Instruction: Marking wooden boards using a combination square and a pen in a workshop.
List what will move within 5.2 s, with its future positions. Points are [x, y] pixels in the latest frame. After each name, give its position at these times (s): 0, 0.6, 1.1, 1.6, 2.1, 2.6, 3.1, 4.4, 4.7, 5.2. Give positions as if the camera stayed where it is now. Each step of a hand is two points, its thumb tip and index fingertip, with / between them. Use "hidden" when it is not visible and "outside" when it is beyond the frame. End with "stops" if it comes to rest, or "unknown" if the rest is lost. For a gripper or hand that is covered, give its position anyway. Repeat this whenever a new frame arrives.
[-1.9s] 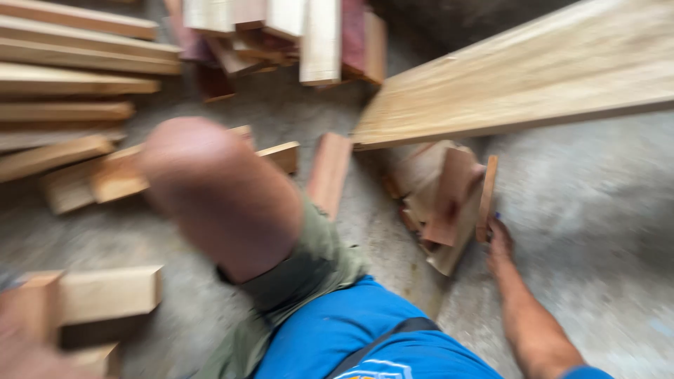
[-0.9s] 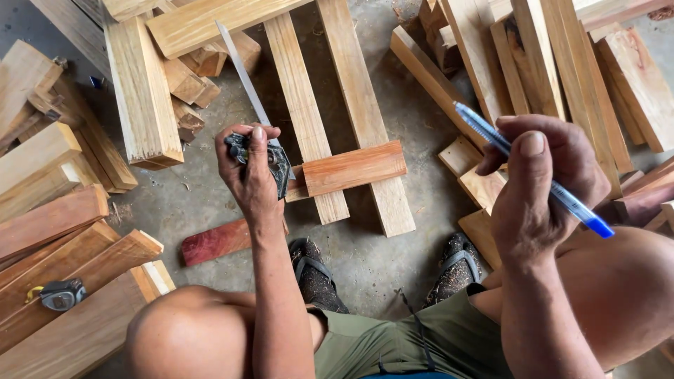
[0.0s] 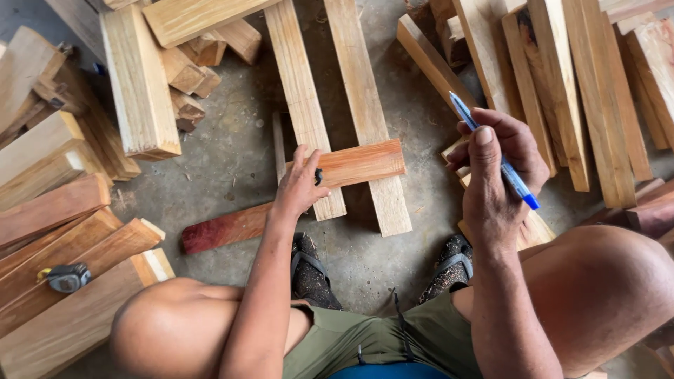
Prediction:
blue ballpoint pen: [494, 151] [502, 156] [498, 155] [482, 156] [418, 168] [384, 186] [403, 192] [416, 208] [409, 204] [408, 203]
combination square: [282, 168] [285, 187] [289, 185] [276, 178] [270, 179] [266, 177] [296, 127] [380, 163] [375, 157] [378, 155]
short reddish-orange wooden board: [353, 164] [353, 147] [345, 144] [354, 159] [360, 166] [375, 165] [372, 161] [351, 166] [343, 169] [341, 169]
left hand: [328, 192]/[319, 151] [320, 181]/[316, 171] [309, 151]/[315, 175] [326, 199]/[318, 163] [320, 199]/[309, 158] [318, 179]/[300, 148] [335, 136]/[329, 137] [371, 188]/[366, 154] [376, 194]/[378, 162] [380, 186]/[382, 166]
right hand: [483, 130]/[477, 115] [479, 136]/[476, 123] [475, 137]/[473, 124] [461, 138]/[458, 126] [403, 160]/[398, 152] [372, 182]/[374, 172] [397, 171]/[384, 193] [398, 201]/[394, 191] [392, 197]/[388, 187] [395, 191]/[388, 182]

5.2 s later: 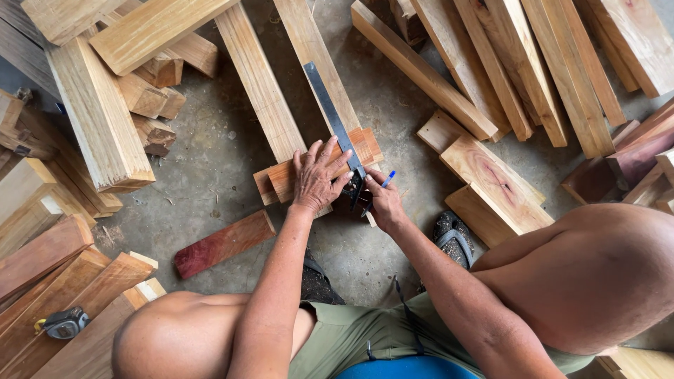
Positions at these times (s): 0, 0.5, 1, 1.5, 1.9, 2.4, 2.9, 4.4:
blue ballpoint pen: [382, 187] [382, 187] [382, 186] [383, 185] [396, 169] [371, 142] [369, 142] [387, 175]
right hand: [367, 178]/[360, 169] [368, 175]/[362, 167] [368, 175]/[362, 167] [368, 175]/[362, 167] [387, 156]/[383, 166] [360, 142]/[359, 134] [358, 144]/[356, 134] [374, 171]/[370, 165]

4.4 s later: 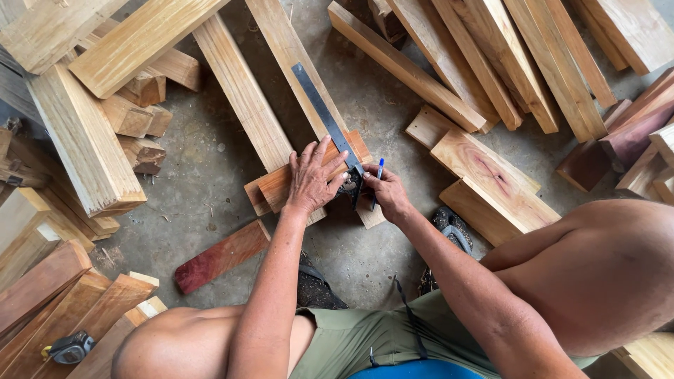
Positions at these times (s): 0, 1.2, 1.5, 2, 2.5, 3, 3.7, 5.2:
blue ballpoint pen: [378, 177] [361, 138] [362, 142] [389, 181] [364, 178] [316, 183] [361, 210] [361, 181]
combination square: [339, 142] [336, 137] [337, 137] [340, 139] [329, 138] [262, 142] [302, 182] [297, 159]
short reddish-orange wooden board: [312, 171] [309, 172] [310, 174] [312, 171] [316, 156] [316, 156] [316, 156] [338, 154]
left hand: [344, 176]/[346, 155] [343, 176]/[348, 157] [344, 176]/[350, 157] [347, 176]/[351, 155] [328, 151]/[327, 132] [275, 128]/[281, 128] [300, 169]/[307, 157] [352, 177]/[340, 148]
right hand: [365, 174]/[361, 168] [352, 139]/[349, 132] [356, 147]/[350, 139] [378, 186]/[380, 185] [347, 168]/[344, 162] [296, 195]/[300, 174] [360, 224]/[348, 191] [355, 190]/[345, 171]

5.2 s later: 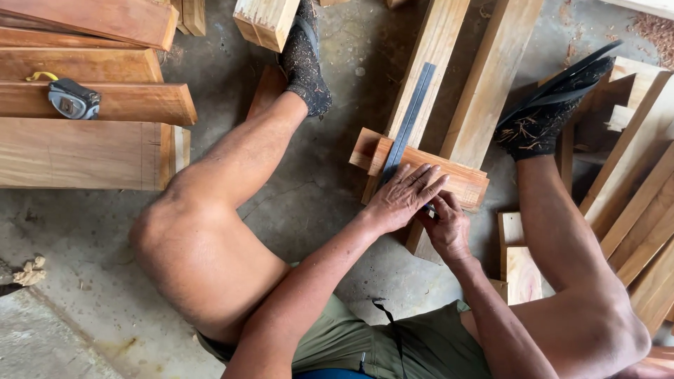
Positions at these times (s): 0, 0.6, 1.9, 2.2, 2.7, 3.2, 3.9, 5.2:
blue ballpoint pen: [431, 212] [434, 211] [435, 209] [433, 208] [436, 160] [385, 153] [442, 124] [429, 207]
combination square: [400, 147] [399, 145] [399, 142] [398, 142] [397, 139] [403, 130] [400, 138] [395, 137]
left hand: [422, 201]/[447, 177] [420, 199]/[440, 170] [417, 198]/[438, 168] [418, 197]/[438, 168] [420, 188]/[438, 168] [422, 187]/[431, 164] [420, 192]/[440, 172] [416, 188]/[433, 168]
right hand: [419, 212]/[426, 193] [421, 214]/[432, 191] [421, 210]/[431, 188] [420, 210]/[430, 187] [435, 153]/[429, 150] [378, 154]/[391, 149] [427, 125]/[430, 123] [414, 210]/[424, 189]

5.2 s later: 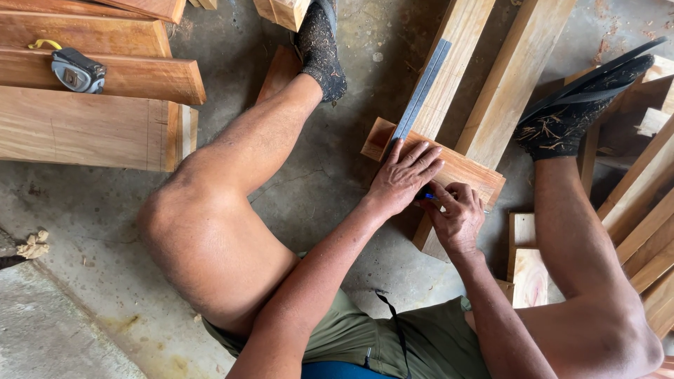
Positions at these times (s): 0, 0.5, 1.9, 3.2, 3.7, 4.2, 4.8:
blue ballpoint pen: [435, 201] [435, 202] [384, 120] [412, 99] [464, 257] [506, 258] [554, 279]
combination square: [404, 126] [405, 126] [407, 112] [406, 125] [490, 181] [526, 198] [575, 224]
left hand: [423, 180]/[442, 160] [423, 179]/[442, 160] [416, 177]/[430, 167] [415, 176]/[442, 160] [488, 230]/[482, 207] [480, 249]/[481, 194] [433, 202]/[469, 160]
right hand: [420, 204]/[431, 182] [419, 204]/[431, 182] [376, 121]/[387, 117] [405, 99]/[410, 96] [469, 232]/[457, 224] [508, 238]/[508, 219] [569, 261]/[563, 243]

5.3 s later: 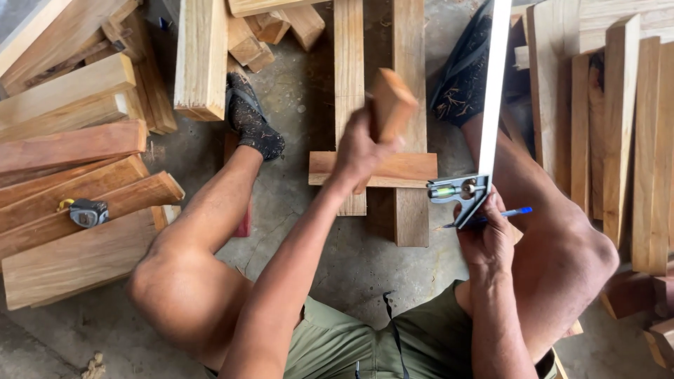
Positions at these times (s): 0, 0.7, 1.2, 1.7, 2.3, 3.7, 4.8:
blue ballpoint pen: [489, 217] [414, 223] [412, 215] [412, 215] [411, 216] [412, 214] [441, 210]
combination square: [485, 158] [381, 173] [386, 160] [389, 158] stops
short reddish-orange wooden board: [384, 118] [359, 177] stops
left hand: [397, 143]/[377, 101] [348, 197]/[342, 210] [384, 202]/[388, 172] [384, 190]/[390, 175] stops
right hand: [494, 196]/[483, 182] [401, 210]/[396, 203] [402, 199]/[397, 194] [403, 199]/[398, 188] [404, 200]/[400, 186] [404, 197]/[399, 187] [439, 194]/[429, 199]

